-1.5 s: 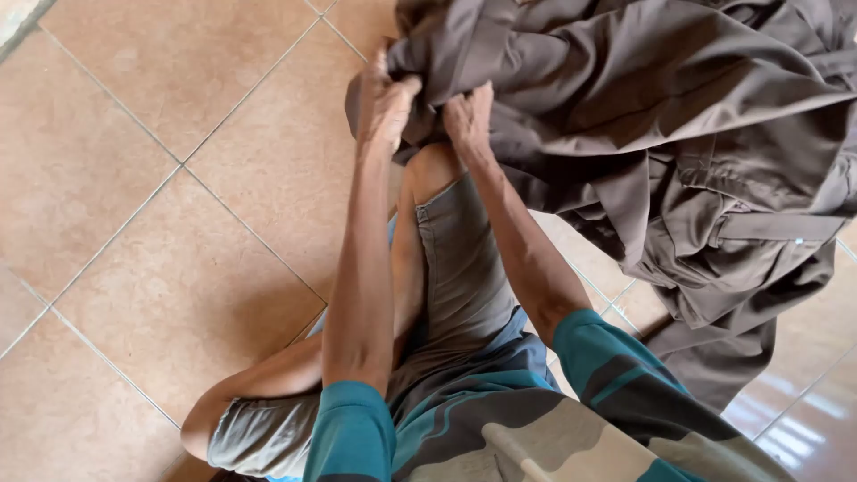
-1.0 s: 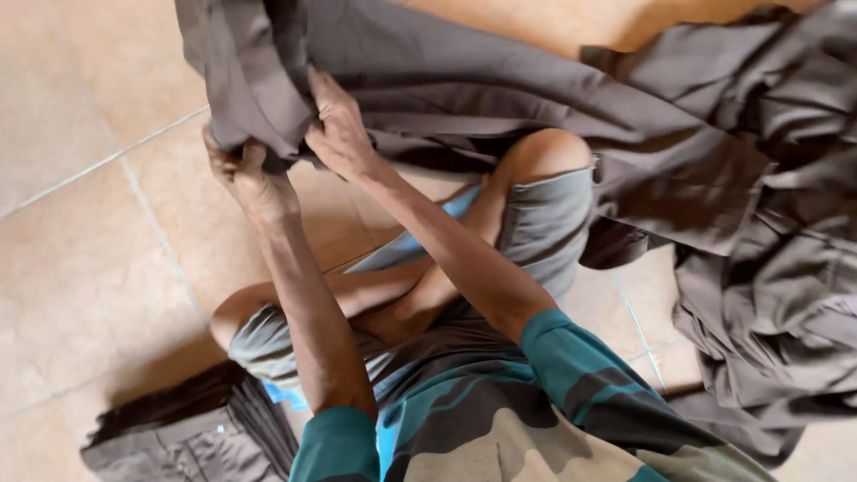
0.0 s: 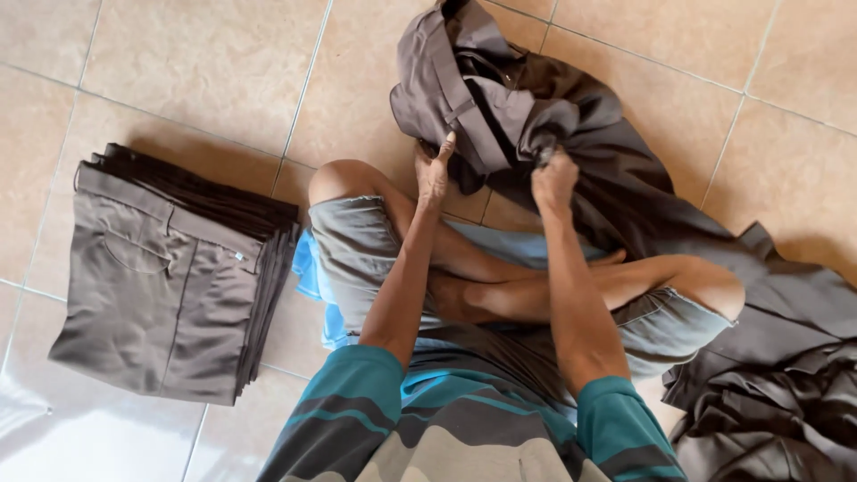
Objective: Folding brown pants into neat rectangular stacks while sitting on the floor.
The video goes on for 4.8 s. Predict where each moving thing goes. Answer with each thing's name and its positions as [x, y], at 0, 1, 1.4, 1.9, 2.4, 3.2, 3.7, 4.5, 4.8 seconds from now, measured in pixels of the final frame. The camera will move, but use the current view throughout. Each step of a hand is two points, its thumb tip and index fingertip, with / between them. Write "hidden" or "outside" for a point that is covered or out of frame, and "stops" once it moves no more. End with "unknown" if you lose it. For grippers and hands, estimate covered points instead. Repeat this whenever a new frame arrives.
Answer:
brown pants: [556, 134] [503, 121] [545, 165] [539, 150] [526, 142] [528, 143] [542, 146] [554, 151] [553, 147]
left hand: [455, 128]/[422, 128] [474, 117]/[431, 105] [502, 162]/[495, 150] [475, 181]/[489, 162] [486, 108]/[475, 60] [495, 72]/[494, 71] [543, 83]/[533, 50] [567, 191]/[582, 154] [561, 198]/[574, 164]
right hand: [548, 160]/[548, 156] [467, 190]/[473, 179] [456, 258]/[473, 237] [558, 156]/[584, 139] [580, 153]/[613, 142] [573, 147]/[593, 132] [614, 162]/[592, 143] [566, 202]/[562, 184] [575, 195]/[566, 183]

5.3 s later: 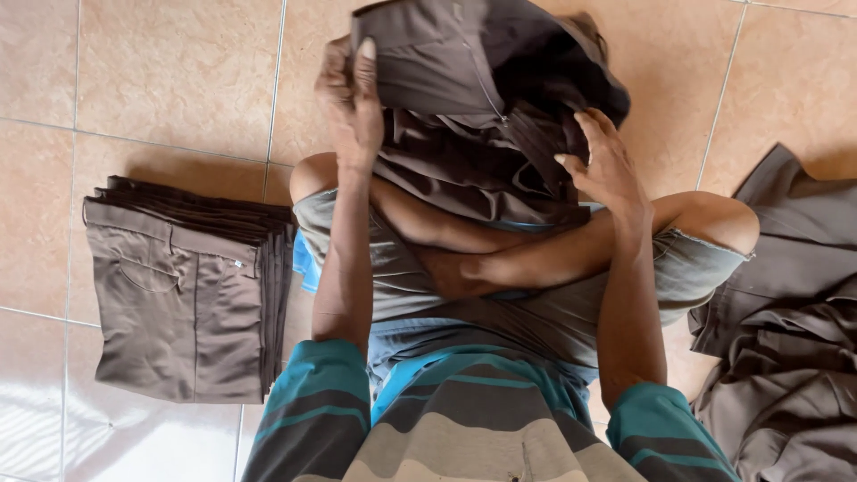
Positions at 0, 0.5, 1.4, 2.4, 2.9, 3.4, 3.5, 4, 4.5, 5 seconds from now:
brown pants: [489, 107] [478, 109] [487, 125] [496, 134] [490, 120] [496, 73] [501, 74] [524, 90] [527, 93] [511, 97]
left hand: [372, 46]/[378, 47] [354, 40]/[361, 45] [471, 53]/[465, 38] [516, 127]/[530, 106] [478, 46]/[459, 19] [253, 1]/[258, 5] [240, 19]/[236, 25] [258, 95]/[261, 97] stops
right hand: [566, 158]/[579, 115] [588, 155]/[577, 105] [585, 179]/[582, 157] [555, 148]/[552, 122] [422, 200]/[422, 168] [551, 130]/[558, 126] [627, 119]/[638, 107] [602, 120]/[599, 122] [570, 138]/[572, 129] [540, 146]/[547, 147]

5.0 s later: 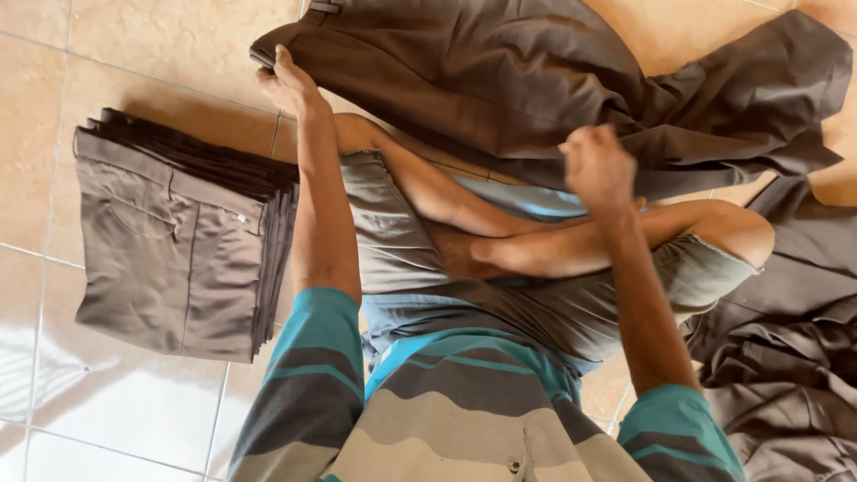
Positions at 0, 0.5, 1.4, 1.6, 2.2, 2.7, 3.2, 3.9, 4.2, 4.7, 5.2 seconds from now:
right hand: [571, 142]/[577, 144] [572, 117]/[577, 129] [562, 155]/[558, 147] [561, 161]/[558, 163] [589, 133]/[586, 130] [576, 171]/[566, 158] [595, 143]/[589, 130] [587, 105]/[581, 90] [596, 90]/[586, 95] [612, 122]/[617, 124] [608, 163]/[599, 156]

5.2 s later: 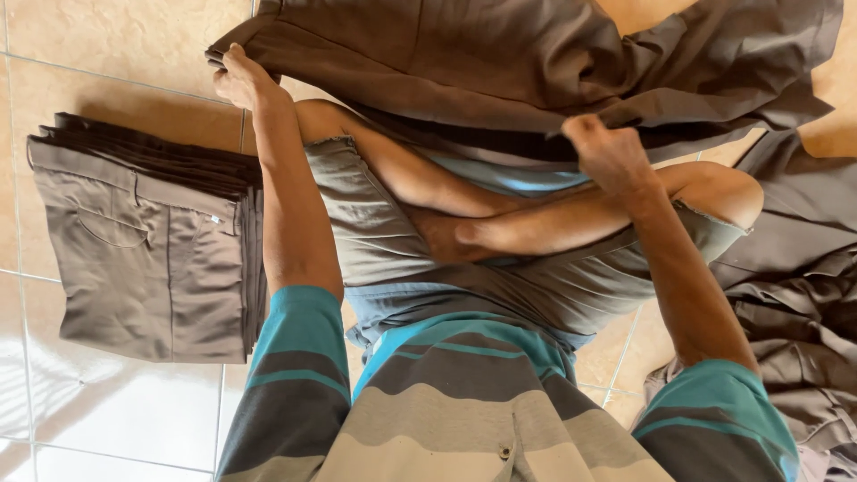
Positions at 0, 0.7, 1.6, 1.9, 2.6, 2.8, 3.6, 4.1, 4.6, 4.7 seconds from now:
brown pants: [522, 70] [524, 73] [516, 58] [523, 57] [520, 23] outside outside [462, 18] [432, 19] [433, 12]
left hand: [231, 53]/[236, 52] [228, 51]/[236, 51] [227, 53]/[230, 54] [233, 54]/[244, 52] [480, 32]/[498, 6] outside [272, 25]/[279, 5] [407, 100]/[402, 60] [378, 88]/[383, 50] [382, 83]/[389, 66]
right hand: [586, 134]/[577, 127] [526, 149]/[521, 148] [573, 111]/[572, 114] [585, 111]/[585, 117] [540, 59]/[532, 49] [548, 70]/[554, 50] [613, 102]/[619, 84] [571, 141]/[565, 116] [613, 73]/[628, 71] [615, 74]/[624, 77]

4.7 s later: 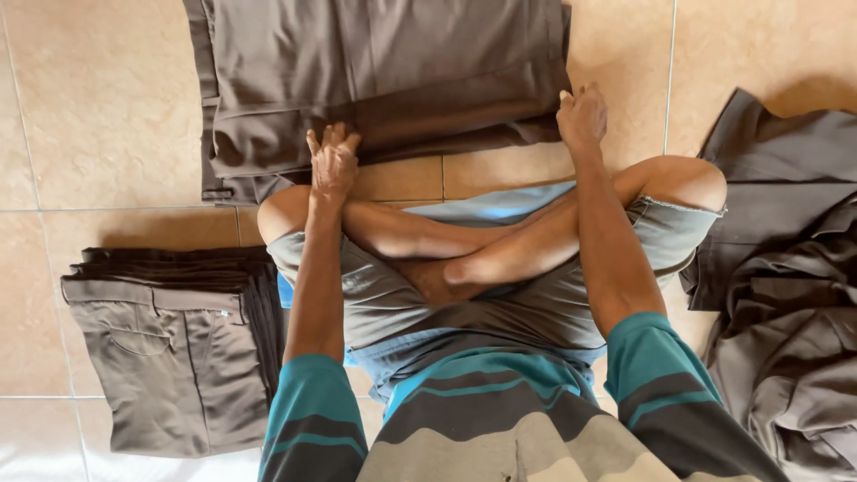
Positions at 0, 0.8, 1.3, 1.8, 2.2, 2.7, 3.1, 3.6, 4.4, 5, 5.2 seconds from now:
brown pants: [382, 80] [382, 80] [384, 93] [385, 93] [389, 116] [391, 109] [389, 104] [388, 96] [397, 94] [388, 97] [353, 98]
left hand: [350, 150]/[353, 134] [355, 151]/[352, 145] [377, 142]/[346, 114] [386, 161]/[352, 110] [398, 165]/[384, 145] [390, 154]/[397, 156] [395, 151]/[397, 156] [399, 156]/[404, 159] [406, 168]/[407, 127] [451, 183]/[463, 162] [453, 184]/[460, 159]
right hand: [566, 95]/[576, 95] [566, 122]/[568, 120] [566, 143]/[587, 114] [483, 171]/[491, 133] [575, 138]/[586, 139] [571, 126]/[579, 128] [574, 106]/[573, 132] [573, 125]/[575, 126] [572, 125]/[601, 118] [567, 91]/[581, 85] [470, 65]/[472, 58]

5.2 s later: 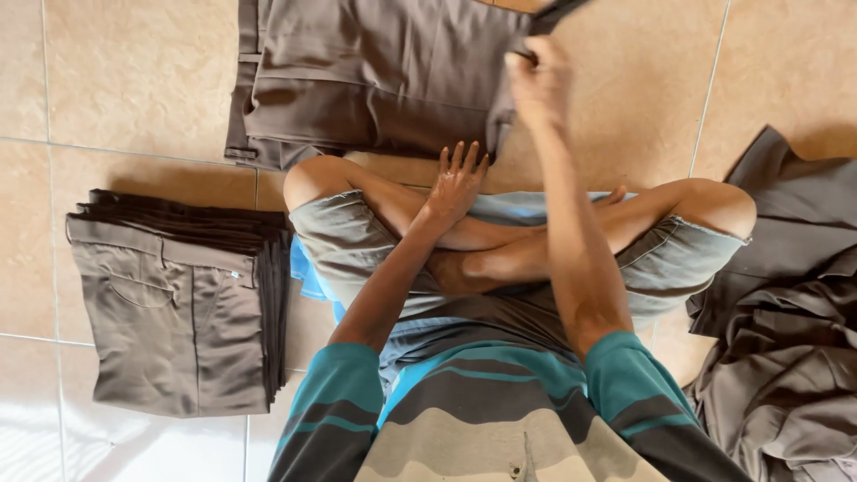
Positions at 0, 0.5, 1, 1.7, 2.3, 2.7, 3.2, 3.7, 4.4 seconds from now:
brown pants: [388, 78] [379, 71] [436, 74] [431, 71] [420, 75] [401, 76] [395, 81] [381, 80] [414, 89]
left hand: [473, 179]/[484, 155] [476, 173]/[485, 161] [467, 148]/[469, 132] [456, 136]/[450, 127] [431, 123]/[406, 94] [397, 133]/[379, 84] [481, 125]/[465, 114] [386, 121]/[375, 115] [398, 111]/[383, 96]
right hand: [513, 59]/[517, 53] [494, 114]/[506, 116] [624, 100]/[650, 92] [555, 115]/[552, 97] [589, 97]/[613, 91] [574, 139]/[584, 133] [563, 131]/[580, 137] [535, 114]/[546, 117] [594, 125]/[611, 125]

